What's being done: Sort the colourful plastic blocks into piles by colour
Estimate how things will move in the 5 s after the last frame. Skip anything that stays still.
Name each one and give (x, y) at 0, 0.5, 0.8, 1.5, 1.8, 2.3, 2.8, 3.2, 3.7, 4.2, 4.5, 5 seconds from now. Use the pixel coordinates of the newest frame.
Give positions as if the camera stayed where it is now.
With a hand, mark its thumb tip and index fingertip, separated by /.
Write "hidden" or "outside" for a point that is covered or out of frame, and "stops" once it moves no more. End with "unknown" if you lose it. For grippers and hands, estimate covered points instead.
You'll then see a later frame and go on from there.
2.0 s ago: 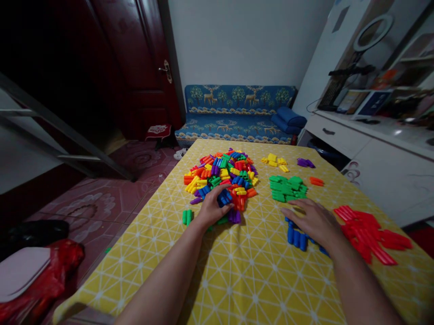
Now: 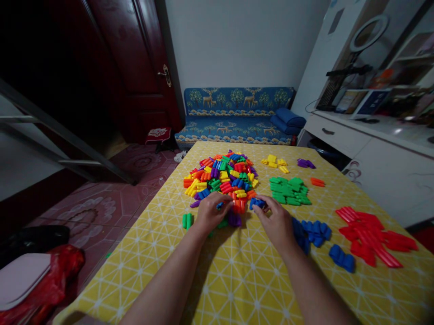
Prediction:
blue plastic block: (258, 204) (275, 213) (277, 217) stops
blue plastic block: (203, 194) (210, 200) (206, 202) (234, 209) (240, 216) (301, 208) (307, 216) stops
blue plastic block: hidden hidden hidden hidden hidden (225, 198) (234, 202) (242, 209) (280, 200) (281, 208) (285, 207) (285, 207)
red plastic block: hidden hidden hidden hidden hidden hidden (227, 188) (227, 188) (227, 188) (228, 189) (239, 196) (271, 199)
left hand: (232, 203)/(233, 201) (213, 204)/(214, 192) (208, 207)/(211, 195) (237, 207)/(236, 211) (242, 213)/(240, 216) (227, 205)/(228, 187) (232, 198)/(234, 214) (243, 211)/(233, 227) (232, 203)/(234, 195) (235, 206)/(234, 192) (236, 204)/(239, 197) (237, 211)/(243, 200)
right hand: (256, 205)/(255, 198) (270, 208)/(264, 204) (263, 208)/(258, 206) (239, 216)/(239, 197) (236, 218)/(233, 209) (292, 203)/(294, 205) (256, 208)/(256, 197) (239, 215)/(238, 200) (276, 202)/(278, 197) (274, 203)/(272, 205) (253, 206)/(253, 195) (265, 200)/(265, 191)

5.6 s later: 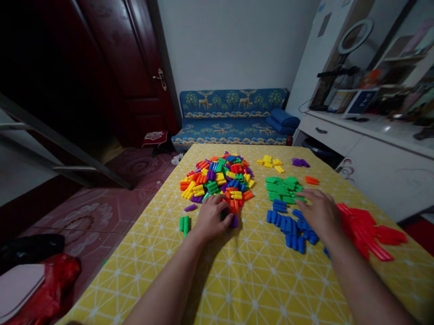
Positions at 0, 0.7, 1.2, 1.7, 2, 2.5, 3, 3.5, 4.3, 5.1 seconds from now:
red plastic block: (292, 205) (325, 212) stops
bunch of orange blocks: (234, 205) (225, 204) (231, 202) (227, 204) (226, 206) (233, 200) (234, 201) (237, 200) (308, 191) (318, 188)
left hand: (232, 215)/(232, 210) (219, 205)/(222, 192) (210, 192)/(209, 187) (221, 195)/(217, 192) (224, 197)/(225, 197) (226, 199)/(230, 196) (230, 203)/(230, 197) (221, 200)/(223, 197) (226, 204)/(228, 203) (225, 204)/(228, 203)
right hand: (295, 200)/(292, 197) (233, 210)/(227, 196) (231, 206)/(234, 196) (224, 214)/(228, 207) (223, 215)/(226, 209) (230, 206)/(231, 198) (230, 206)/(230, 196) (235, 203)/(235, 199) (309, 190)/(311, 191) (318, 178)/(326, 174)

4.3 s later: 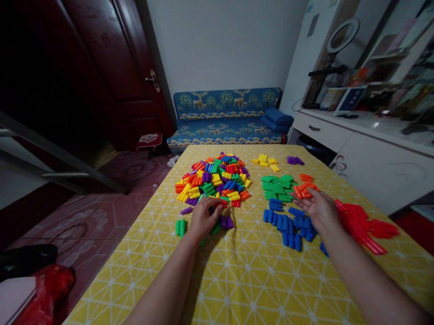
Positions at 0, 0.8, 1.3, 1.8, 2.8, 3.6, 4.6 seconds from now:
bunch of orange blocks: (303, 190) (313, 186) (320, 184) stops
bunch of yellow blocks: (193, 192) (193, 192) (193, 192) (195, 193) (221, 200) (221, 201) (238, 206)
left hand: (222, 206)/(225, 204) (222, 206)/(225, 204) (198, 197)/(193, 183) (198, 200)/(195, 187) (216, 200)/(216, 194) (221, 202)/(218, 190) (207, 192)/(202, 182)
right hand: (304, 188)/(306, 189) (313, 176)/(320, 171) (228, 217)/(227, 210) (229, 220)/(226, 214) (231, 215)/(233, 202) (223, 212)/(223, 197) (232, 206)/(235, 198)

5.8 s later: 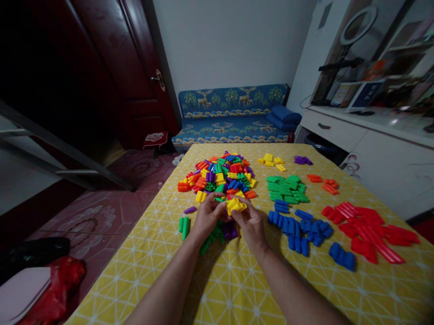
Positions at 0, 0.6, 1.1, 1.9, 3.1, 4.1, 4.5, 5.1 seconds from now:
bunch of yellow blocks: (235, 206) (256, 201) (261, 192) (270, 163) stops
left hand: (228, 202)/(226, 196) (247, 232)/(253, 232) (245, 222)/(251, 220) (245, 222)/(252, 221) (242, 222)/(249, 222) (242, 222)/(249, 221) (242, 222)/(250, 221) (245, 221)/(251, 218)
right hand: (234, 208)/(233, 202) (262, 198)/(257, 199) (258, 188)/(260, 189) (255, 176)/(254, 172) (290, 202)/(284, 197) (276, 198)/(270, 194) (250, 191)/(246, 174) (245, 190)/(243, 181)

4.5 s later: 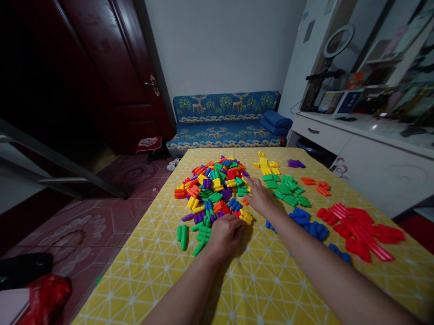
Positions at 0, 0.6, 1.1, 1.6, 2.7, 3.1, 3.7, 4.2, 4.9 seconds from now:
green plastic block: (242, 190) (241, 190) (276, 182) (267, 192) (267, 192) hidden hidden hidden hidden
yellow plastic block: (245, 217) (246, 213) (246, 213) (242, 208) (265, 175) (273, 164) stops
small bunch of yellow blocks: hidden hidden (247, 184) (247, 184) (247, 184) (247, 184) (247, 184) (246, 187) (242, 215)
left hand: (242, 227)/(249, 226) (244, 226)/(250, 223) (243, 228)/(249, 221) (242, 227)/(248, 219) (241, 223)/(247, 221) (240, 224)/(247, 219) (241, 224)/(248, 220) (241, 223)/(247, 218) (235, 214)/(234, 205)
right hand: (247, 195)/(244, 179) (243, 195)/(240, 186) (274, 182)/(275, 178) (245, 215)/(236, 201) unknown

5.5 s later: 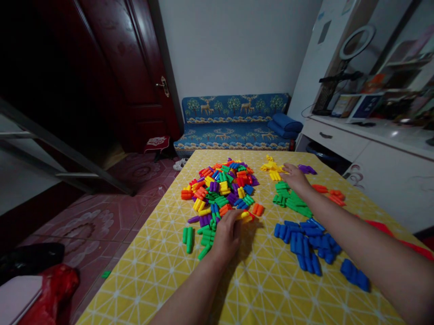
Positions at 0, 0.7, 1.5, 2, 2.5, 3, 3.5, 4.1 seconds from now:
thin yellow block: (244, 215) (272, 183) hidden hidden hidden hidden hidden hidden
bunch of green blocks: (207, 237) (207, 237) (214, 234) (225, 210) (234, 216) (240, 216) (235, 223) (290, 194)
left hand: (239, 222)/(245, 213) (241, 222)/(242, 209) (210, 201)/(218, 199) (193, 206)/(191, 206) (217, 220)/(221, 203) (233, 221)/(236, 210) (231, 213)/(229, 203) (236, 220)/(241, 216)
right hand: (276, 172)/(276, 165) (269, 188)/(270, 182) (220, 256)/(215, 240) (230, 227)/(220, 219) (239, 216)/(235, 205) (241, 216)/(238, 208) (234, 229)/(229, 222) (286, 193)/(284, 197)

